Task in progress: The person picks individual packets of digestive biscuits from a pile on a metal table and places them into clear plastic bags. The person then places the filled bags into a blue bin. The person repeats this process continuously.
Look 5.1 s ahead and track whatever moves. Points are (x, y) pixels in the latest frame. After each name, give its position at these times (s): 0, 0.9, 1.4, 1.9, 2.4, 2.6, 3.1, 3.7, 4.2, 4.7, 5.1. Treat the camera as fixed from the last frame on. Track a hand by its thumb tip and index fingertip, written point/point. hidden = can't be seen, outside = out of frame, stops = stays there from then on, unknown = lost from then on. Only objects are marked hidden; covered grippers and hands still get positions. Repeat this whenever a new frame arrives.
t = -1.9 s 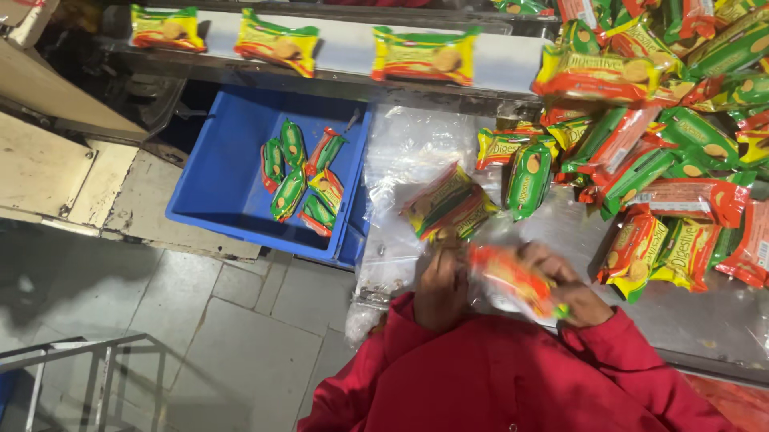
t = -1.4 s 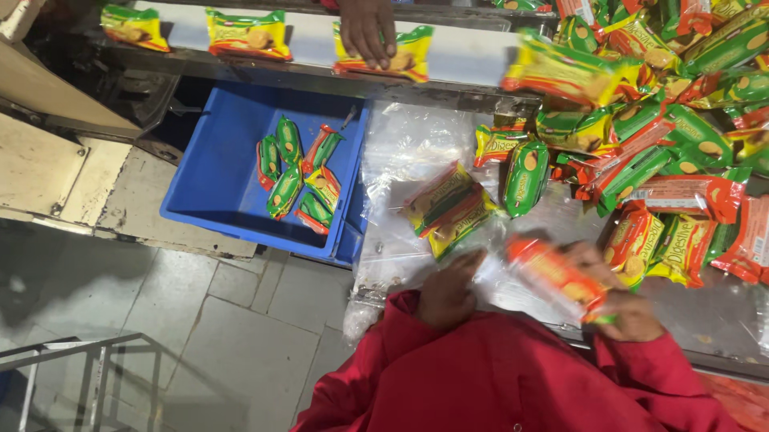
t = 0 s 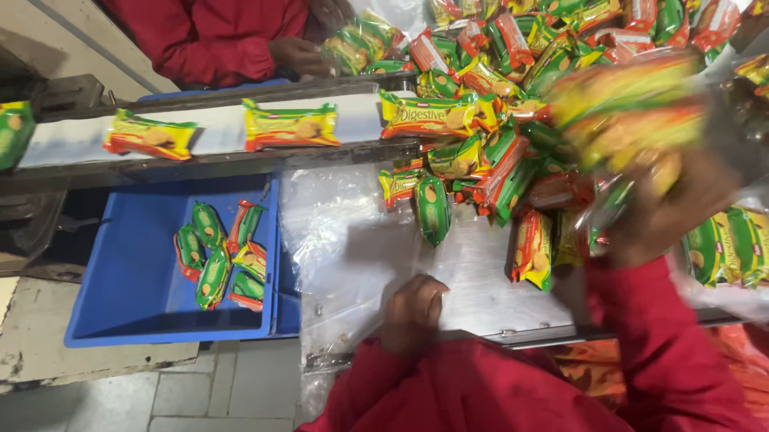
clear plastic bag: hidden (407, 290) (426, 278) (425, 285) (391, 290) (394, 287) (372, 294) (353, 290) (363, 282) (384, 273) (364, 276)
digestive biscuit packet: hidden hidden hidden (459, 199) (380, 235) (407, 240) (415, 288) (397, 301) (346, 271) (362, 259) (340, 263)
digestive biscuit packet: hidden hidden hidden (308, 233) (308, 233) (308, 233) (308, 233) (308, 233) (308, 233) (343, 207) (213, 313)
left hand: (439, 300)/(442, 291) (396, 291)/(397, 296) (396, 295)/(393, 299) (408, 296)/(400, 310) (413, 301)/(394, 308) (407, 297)/(399, 299) (375, 314)/(375, 289) (377, 314)/(373, 283) (415, 322)/(416, 305) (384, 309)/(377, 270) (388, 307)/(382, 267)
right hand: (635, 169)/(669, 163) (380, 244)/(369, 231) (464, 204)/(447, 169) (431, 212)/(451, 174) (383, 255)/(366, 226) (405, 267)/(394, 235) (414, 304)/(409, 275) (402, 311)/(390, 288) (403, 309)/(391, 290) (399, 217)/(377, 207) (429, 291)/(420, 244)

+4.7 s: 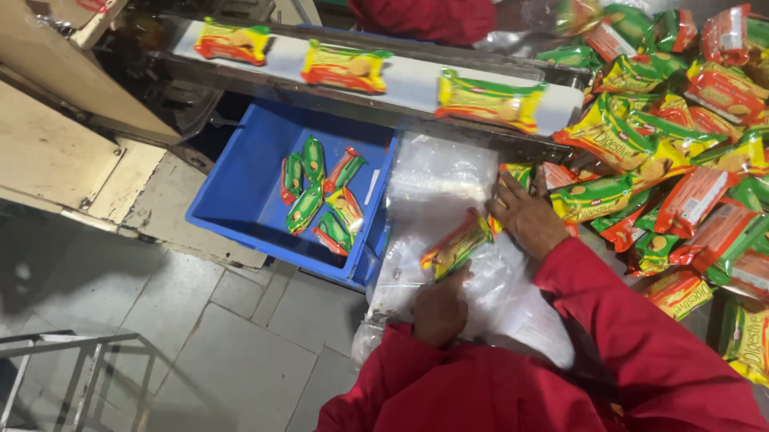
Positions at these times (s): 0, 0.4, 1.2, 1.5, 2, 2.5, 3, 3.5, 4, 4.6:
clear plastic bag: (475, 266) (456, 262) (465, 258) (466, 258) (475, 271) (476, 269) (467, 269) (473, 260) (472, 275) (550, 290)
digestive biscuit packet: (458, 245) (437, 241) (449, 231) (441, 220) (448, 232) (447, 232) (449, 239) (457, 229) (454, 240) (519, 250)
digestive biscuit packet: (512, 192) (500, 262) (462, 267) (453, 252) (465, 272) (471, 269) (476, 279) (489, 265) (496, 284) outside
digestive biscuit packet: (536, 233) (536, 233) (536, 233) (536, 233) (554, 309) (567, 313) (519, 313) (498, 313) (501, 305) outside
left hand: (461, 300)/(468, 261) (468, 300)/(477, 260) (484, 321)/(504, 294) (459, 308)/(467, 271) (457, 326)/(478, 281) (457, 315)/(478, 296) (476, 327)/(481, 268) (472, 313)/(486, 278) (475, 325)/(474, 334) (559, 385)/(572, 390)
right hand: (510, 217)/(492, 200) (532, 304)/(542, 254) (486, 305)/(467, 290) (530, 307)/(527, 285) (566, 309)/(564, 275) (551, 322)/(559, 274) (493, 325)/(508, 284) (499, 316)/(490, 282) (488, 329)/(498, 309) (556, 326)/(568, 309)

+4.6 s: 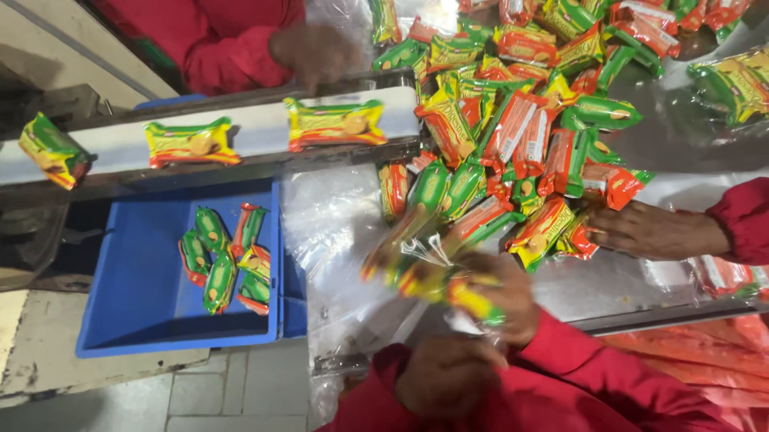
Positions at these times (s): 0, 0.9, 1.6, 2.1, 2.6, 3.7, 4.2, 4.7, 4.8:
clear plastic bag: (433, 274) (681, 110) hidden hidden hidden hidden hidden hidden hidden
clear plastic bag: hidden hidden hidden (455, 289) (423, 293) (380, 267) (371, 270) (372, 265) (379, 262)
digestive biscuit packet: hidden hidden hidden hidden (413, 185) (426, 244) (410, 241) (406, 254) (405, 261)
left hand: (474, 354)/(481, 355) (445, 295)/(428, 289) (417, 280)/(418, 277) (442, 309)/(425, 297) (416, 295)/(412, 293) (418, 284)/(409, 269) (395, 285)/(389, 260) (387, 295)/(381, 283) (390, 292)/(384, 274)
right hand: (451, 303)/(451, 285) (633, 136)/(647, 99) (661, 76)/(665, 47) (525, 203)/(529, 185) (388, 216)/(403, 193) (417, 244)/(410, 227) (410, 246)/(404, 229) (401, 250)/(395, 233) (402, 251)/(397, 234)

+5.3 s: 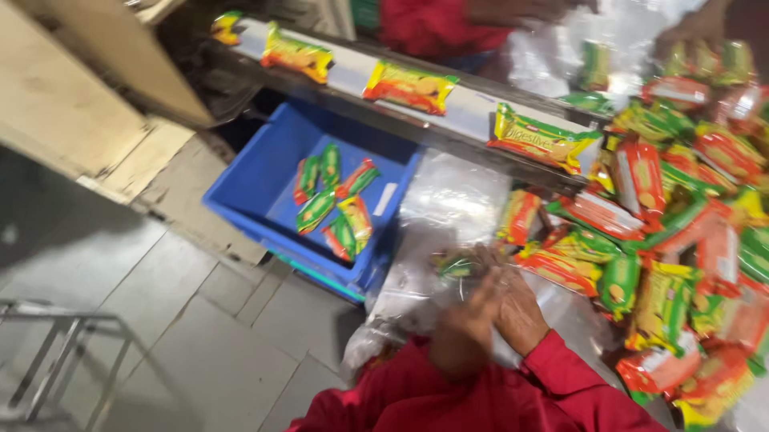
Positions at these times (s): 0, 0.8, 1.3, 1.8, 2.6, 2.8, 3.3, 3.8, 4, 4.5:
clear plastic bag: (463, 274) (476, 278) (484, 282) (485, 272) (511, 277) (509, 273) (511, 273) (521, 277) (502, 296) outside
digestive biscuit packet: (459, 265) (460, 255) (468, 258) (476, 258) (501, 243) (501, 238) (497, 236) (504, 246) (481, 272) hidden
digestive biscuit packet: (519, 218) (536, 223) (548, 278) (498, 279) (511, 271) (513, 266) (510, 266) (519, 269) (506, 293) hidden
digestive biscuit packet: (559, 270) (559, 270) (559, 270) (559, 270) (597, 287) (584, 330) (564, 350) (561, 287) (552, 316) hidden
left hand: (483, 325)/(496, 303) (468, 311)/(464, 270) (469, 316)/(490, 297) (469, 321)/(485, 286) (481, 324)/(503, 291) (484, 333)/(504, 287) (494, 333)/(511, 288) (512, 335)/(539, 321) (532, 392)/(543, 396) (530, 346)/(526, 323)
right hand: (483, 300)/(476, 274) (511, 232)/(535, 209) (550, 298)/(553, 265) (485, 328)/(476, 311) (589, 329)/(585, 295) (552, 377)/(558, 329) (577, 366)/(566, 331) (524, 335)/(559, 313) (515, 341)/(530, 318) outside

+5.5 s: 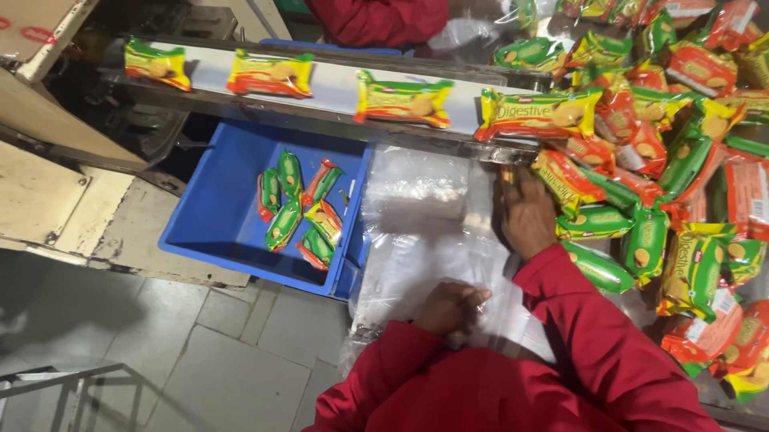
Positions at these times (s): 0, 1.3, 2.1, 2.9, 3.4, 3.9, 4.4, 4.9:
clear plastic bag: (493, 294) (475, 293) (451, 295) (435, 294) (438, 291) (440, 269) (450, 279) (440, 286)
digestive biscuit packet: (509, 186) (497, 297) (493, 291) (489, 311) (473, 294) (427, 246) (434, 259) (435, 266)
digestive biscuit packet: hidden (628, 207) (628, 207) (628, 207) (628, 207) (628, 207) (619, 198) (487, 322)
left hand: (485, 301)/(478, 313) (469, 287)/(475, 278) (427, 283)/(437, 262) (455, 322)/(451, 261) (462, 340)/(474, 289) (468, 326)/(483, 309) (455, 325)/(482, 305) (462, 331)/(474, 285)
right hand: (503, 203)/(504, 178) (497, 312)/(509, 293) (475, 302)/(497, 290) (472, 321)/(500, 311) (480, 322)/(466, 306) (476, 316)/(462, 292) (630, 225)/(631, 177) (481, 331)/(475, 297)

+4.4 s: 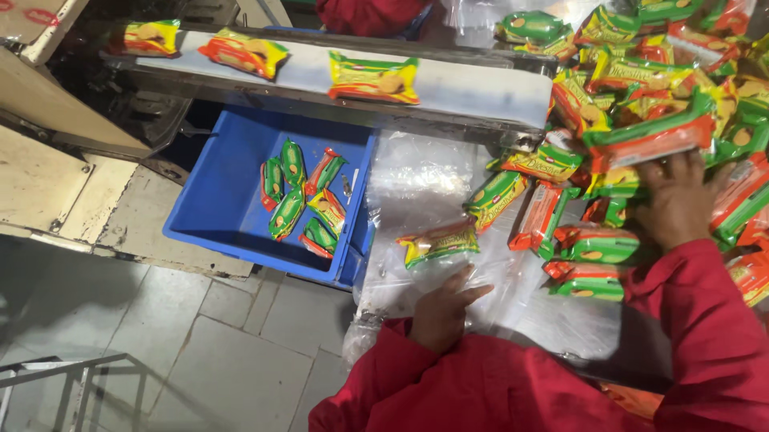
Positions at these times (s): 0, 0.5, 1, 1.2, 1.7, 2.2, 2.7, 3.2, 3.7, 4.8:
clear plastic bag: (454, 264) (444, 271) (443, 264) (448, 261) (446, 253) (458, 257) (463, 254) (463, 243) (574, 248) hidden
digestive biscuit packet: (439, 244) (439, 251) (434, 248) (442, 244) (419, 222) (435, 224) (442, 233) (446, 211) (526, 212) hidden
digestive biscuit packet: (625, 180) (493, 301) (468, 286) (470, 269) (441, 242) (456, 249) (468, 251) (467, 237) (576, 239) hidden
digestive biscuit packet: (496, 197) (496, 197) (496, 197) (496, 197) (491, 186) (500, 219) (489, 290) (492, 263) (649, 270) hidden
left hand: (459, 309)/(486, 289) (466, 315)/(478, 269) (458, 301)/(475, 268) (463, 307)/(482, 272) (451, 304)/(459, 264) (452, 314)/(473, 290) (471, 304)/(490, 270) (463, 301)/(473, 269) (512, 307)/(512, 300) (491, 283)/(477, 277)
right hand: (634, 209)/(636, 160) (486, 313)/(480, 280) (488, 296)/(477, 268) (481, 295)/(471, 275) (488, 216)/(485, 200) (505, 244)/(499, 200) (495, 312)/(478, 292) (479, 301)/(480, 283) (580, 280)/(585, 263) (498, 236)/(505, 210)

